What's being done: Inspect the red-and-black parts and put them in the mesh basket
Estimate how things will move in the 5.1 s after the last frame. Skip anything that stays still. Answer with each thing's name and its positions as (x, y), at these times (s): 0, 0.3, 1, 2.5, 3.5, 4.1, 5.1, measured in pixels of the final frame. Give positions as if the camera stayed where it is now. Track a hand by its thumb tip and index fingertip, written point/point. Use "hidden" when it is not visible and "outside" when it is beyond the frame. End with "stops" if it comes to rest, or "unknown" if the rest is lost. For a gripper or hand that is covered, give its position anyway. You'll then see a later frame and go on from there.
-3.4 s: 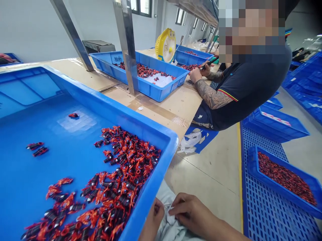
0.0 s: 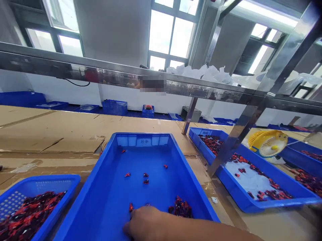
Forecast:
handful of red-and-black parts: (132, 211) (136, 201) (151, 168) hidden (159, 173) (156, 173) (156, 181)
right hand: outside/(134, 240) (133, 212)/(133, 203) (144, 175)/(148, 163) (144, 201)/(150, 201) (148, 176)/(148, 165) (154, 161)/(150, 169) (154, 159)/(148, 176)

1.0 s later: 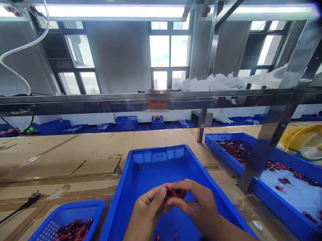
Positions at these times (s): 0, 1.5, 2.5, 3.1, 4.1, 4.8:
handful of red-and-black parts: (174, 193) hidden (183, 197) (180, 196) (181, 205) (184, 190)
left hand: (165, 186)/(172, 186) outside/(163, 236) (166, 197)/(161, 188) (168, 193)/(159, 183) (173, 208)/(178, 193) outside
right hand: (168, 202)/(170, 187) (169, 228)/(176, 227) (172, 201)/(170, 188) (174, 181)/(172, 191) (174, 178)/(171, 199) (174, 174)/(174, 182)

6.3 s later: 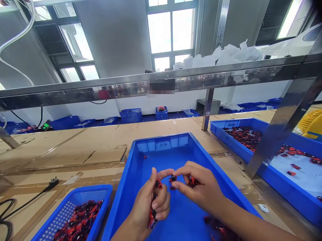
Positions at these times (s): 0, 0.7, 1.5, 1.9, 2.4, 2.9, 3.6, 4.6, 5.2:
handful of red-and-black parts: (191, 181) (185, 191) (182, 208) (173, 221) (175, 212) (179, 215) (172, 223) (183, 215) (179, 215)
handful of red-and-black parts: (155, 204) (160, 202) (152, 206) (153, 218) (156, 210) (147, 198) (150, 205) (156, 207) (159, 203)
left hand: (155, 167)/(172, 171) (157, 170)/(173, 171) (143, 172)/(153, 176) (139, 177)/(152, 197) (144, 171)/(150, 192) (140, 171)/(136, 185) (141, 174)/(140, 187) (154, 175)/(153, 186) (149, 176)/(152, 188)
right hand: (173, 184)/(173, 177) (165, 200)/(164, 185) (165, 185)/(169, 199) (155, 238)/(163, 229) (165, 222)/(166, 218) (164, 222)/(162, 215) (168, 220)/(167, 220) (163, 228)/(182, 221) (162, 222)/(176, 213)

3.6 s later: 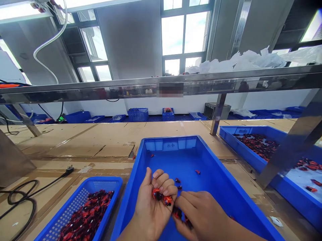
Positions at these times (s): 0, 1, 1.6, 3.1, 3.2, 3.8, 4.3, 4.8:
handful of red-and-black parts: (182, 217) (193, 210) (189, 210) hidden hidden hidden (194, 182) (191, 191)
handful of red-and-black parts: (162, 197) (167, 200) (169, 196) (173, 191) (173, 191) (178, 201) (174, 195) (194, 225)
left hand: (153, 168)/(154, 179) (165, 170)/(165, 180) (160, 171)/(163, 182) (169, 177)/(174, 180) (172, 180)/(174, 180) (175, 182)/(188, 186) (170, 174)/(174, 185) (183, 188)/(199, 205)
right hand: (178, 213)/(176, 213) (175, 219)/(192, 216) (173, 213)/(185, 209) (176, 198)/(182, 199) (178, 195)/(182, 197) (181, 188)/(183, 195) (183, 178)/(195, 193) (178, 187)/(184, 193)

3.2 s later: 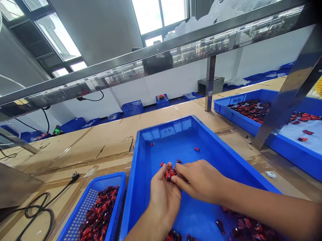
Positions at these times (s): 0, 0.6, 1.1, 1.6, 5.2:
handful of red-and-black parts: hidden hidden (189, 162) (186, 171) (179, 174)
handful of red-and-black parts: (170, 175) (177, 183) (172, 179) (195, 199) (174, 181)
left hand: (168, 165)/(170, 165) (172, 166)/(184, 167) (165, 161)/(170, 170) (182, 170)/(198, 181) (177, 159)/(179, 171)
right hand: (175, 178)/(180, 178) (177, 170)/(181, 176) (179, 161)/(191, 171) (173, 171)/(180, 175) (175, 179)/(172, 176)

